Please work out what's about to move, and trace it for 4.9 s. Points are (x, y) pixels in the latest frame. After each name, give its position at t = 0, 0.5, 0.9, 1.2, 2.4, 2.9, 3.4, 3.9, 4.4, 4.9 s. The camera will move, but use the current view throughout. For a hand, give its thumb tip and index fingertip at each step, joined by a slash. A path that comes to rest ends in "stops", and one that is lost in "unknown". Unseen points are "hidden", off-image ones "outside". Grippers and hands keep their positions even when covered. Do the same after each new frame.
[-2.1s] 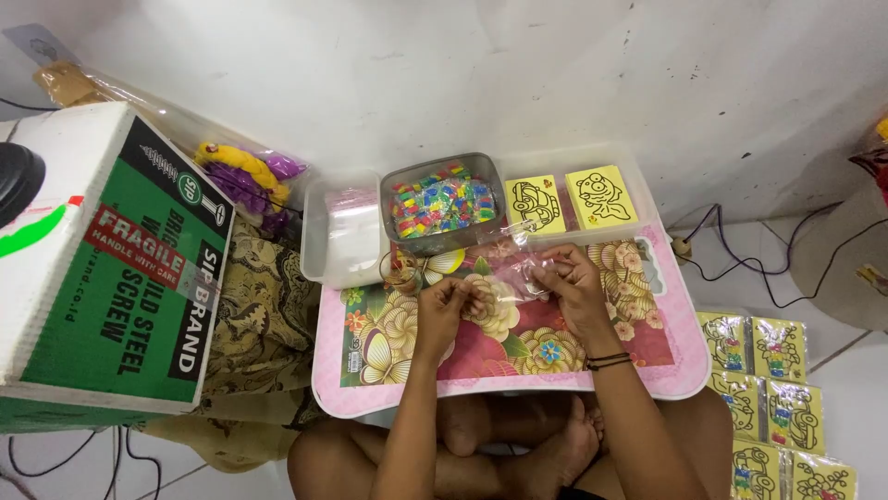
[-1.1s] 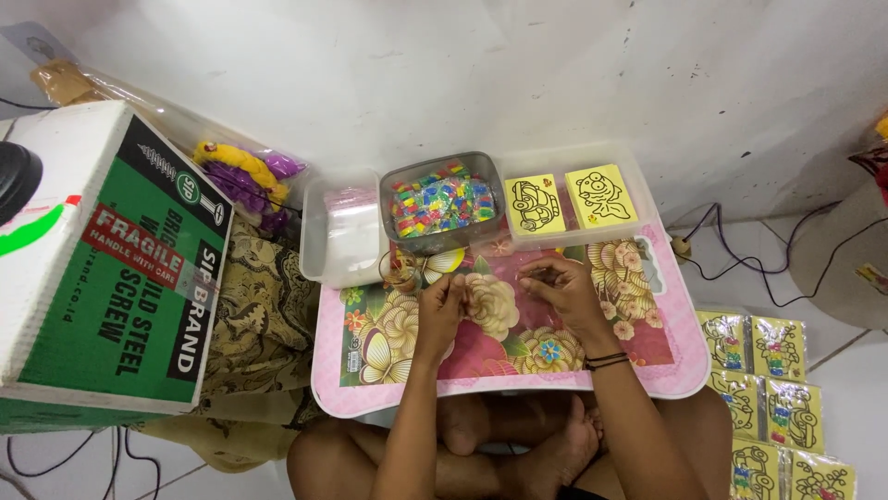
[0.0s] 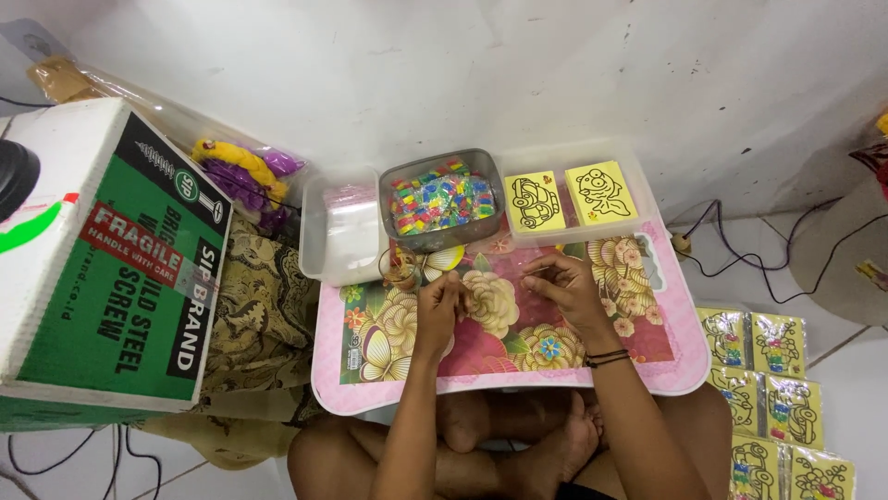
left hand: (453, 271)/(464, 303) (486, 293)/(474, 277) (485, 293)/(471, 286) (491, 299)/(474, 287) (461, 273)/(486, 295) (486, 292)/(473, 264) (475, 281)/(474, 263) (459, 272)/(475, 304) (462, 275)/(474, 298) (486, 292)/(484, 290)
right hand: (522, 282)/(523, 270) (525, 280)/(526, 269) (525, 279)/(526, 269) (524, 279)/(526, 269) (519, 288)/(534, 234) (518, 295)/(537, 230) (520, 289)/(547, 224) (527, 278)/(548, 220) (526, 280)/(533, 243) (540, 268)/(555, 266)

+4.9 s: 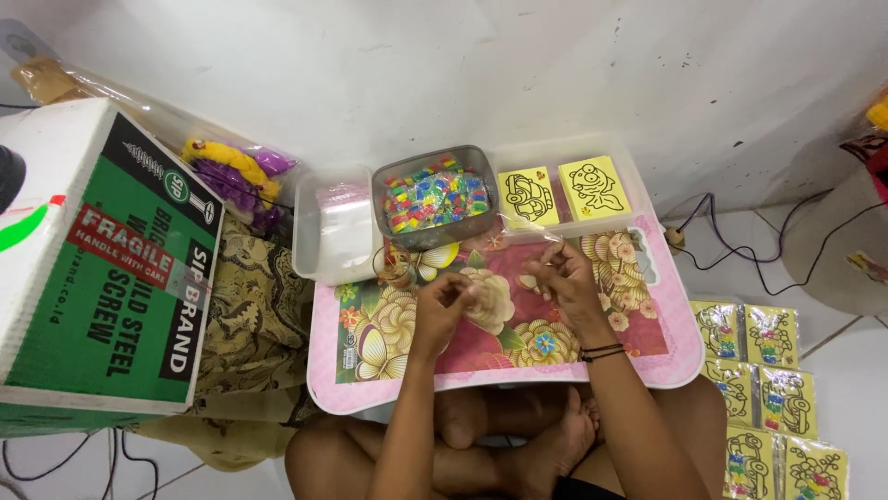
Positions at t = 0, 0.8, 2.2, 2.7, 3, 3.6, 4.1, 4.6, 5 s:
clear plastic sleeve: (506, 260) (504, 268) (501, 270) (506, 273) (505, 281) (504, 281) (497, 279) (487, 270) (477, 258)
left hand: (478, 290)/(477, 288) (471, 288)/(479, 280) (470, 283)/(471, 279) (408, 282)/(449, 256) (456, 289)/(457, 256) (456, 277)/(468, 286) (451, 272)/(463, 290) (441, 272)/(461, 287) (436, 271)/(451, 290)
right hand: (532, 265)/(548, 263) (536, 253)/(535, 249) (520, 280)/(510, 256) (545, 268)/(545, 275) (531, 269)/(531, 267) (525, 276)/(518, 266) (523, 282)/(531, 236) (573, 213)/(571, 209) (544, 212)/(562, 206)

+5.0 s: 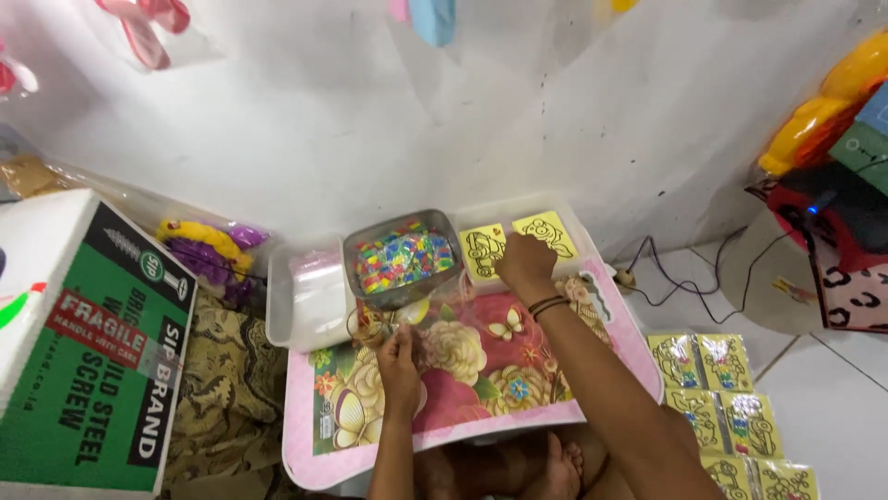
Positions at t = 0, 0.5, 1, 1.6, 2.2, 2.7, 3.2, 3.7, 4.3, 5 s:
clear plastic sleeve: (441, 312) (445, 318) (441, 312) (443, 315) (455, 327) (454, 328) (449, 314) (448, 319) (468, 323) (469, 317)
yellow car picture card: (484, 251) (485, 250) (500, 232) (514, 296) (523, 291) (525, 291) (516, 296) (510, 303) (487, 311) (462, 318)
left hand: (403, 328)/(418, 345) (404, 329)/(426, 340) (402, 329)/(423, 341) (404, 328)/(424, 340) (414, 326)/(428, 350) (414, 326)/(427, 349) (409, 326)/(425, 345) (406, 327)/(423, 343) (424, 328)/(436, 337) (438, 335)/(437, 332)
right hand: (500, 264)/(516, 258) (512, 262)/(515, 263) (519, 242)/(517, 234) (536, 281)/(534, 277) (561, 288)/(551, 284) (559, 288)/(557, 278) (548, 289)/(543, 279) (546, 292)/(539, 284) (491, 311)/(511, 295) (492, 308)/(494, 300)

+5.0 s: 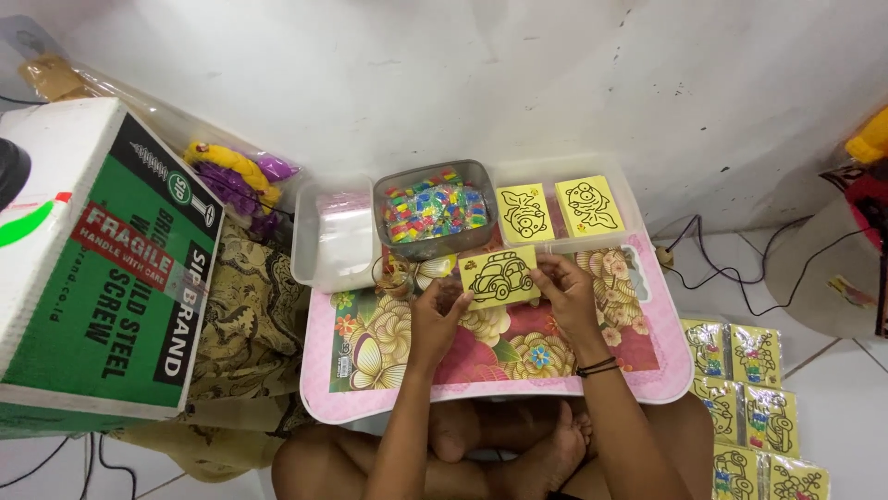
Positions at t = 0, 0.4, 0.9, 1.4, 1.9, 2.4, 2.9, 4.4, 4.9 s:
yellow car picture card: (499, 278) (488, 281) (476, 286) (483, 292) (486, 290) (486, 291) (482, 288) stops
right hand: (531, 271)/(533, 263) (526, 274)/(523, 269) (519, 283)/(517, 278) (514, 292)/(517, 284) (517, 288)/(521, 284) (515, 285)/(519, 282) (544, 263)/(539, 272) (475, 196)/(444, 178) (458, 213)/(451, 217)

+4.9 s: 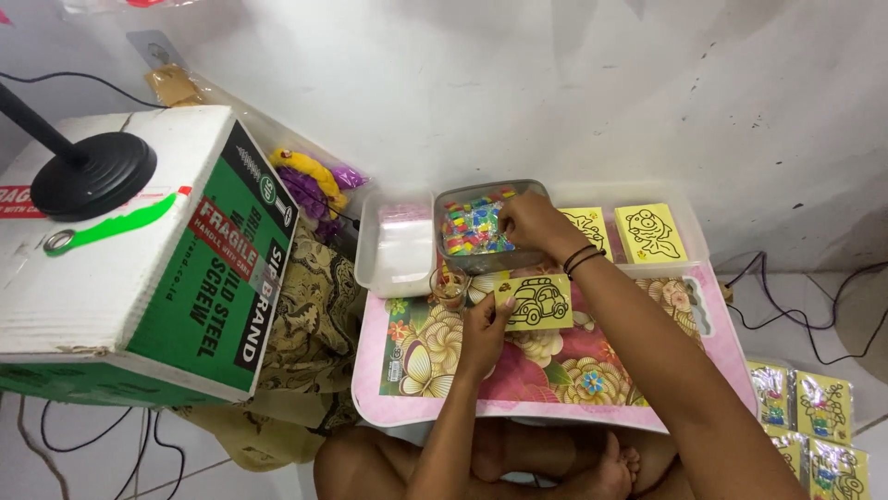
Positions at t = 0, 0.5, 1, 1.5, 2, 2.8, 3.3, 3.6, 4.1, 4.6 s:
strip of colored sand packets: hidden hidden hidden hidden hidden hidden (510, 209) (534, 204) (554, 217) (614, 256)
right hand: (511, 231)/(504, 234) (513, 246)/(516, 244) (520, 246)/(517, 237) (511, 245)/(509, 237) (505, 248)/(499, 238) (512, 249)/(505, 251) (514, 215)/(511, 209) (539, 218)/(530, 190) (558, 222)/(558, 209) (624, 261)/(631, 256)

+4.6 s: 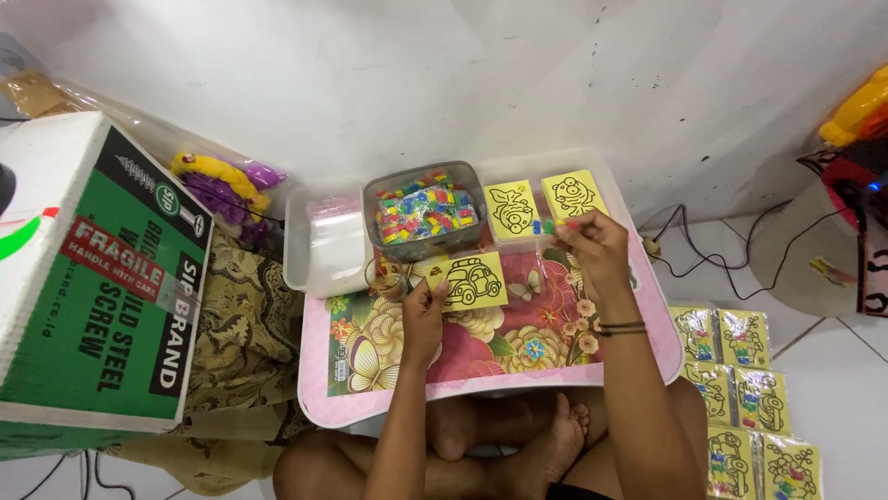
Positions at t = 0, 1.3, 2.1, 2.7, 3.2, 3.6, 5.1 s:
clear plastic sleeve: (480, 279) (500, 293) stops
yellow car picture card: (468, 282) (485, 296) stops
strip of colored sand packets: (551, 225) (482, 282) (480, 286) (476, 288) (471, 288) (472, 288) (475, 282)
left hand: (443, 283)/(456, 288) (462, 291)/(473, 293) (470, 298)/(473, 291) stops
right hand: (560, 228)/(566, 222) (494, 287)/(501, 275) (497, 286)/(498, 280) (496, 287)/(498, 284) (492, 288)/(494, 283) stops

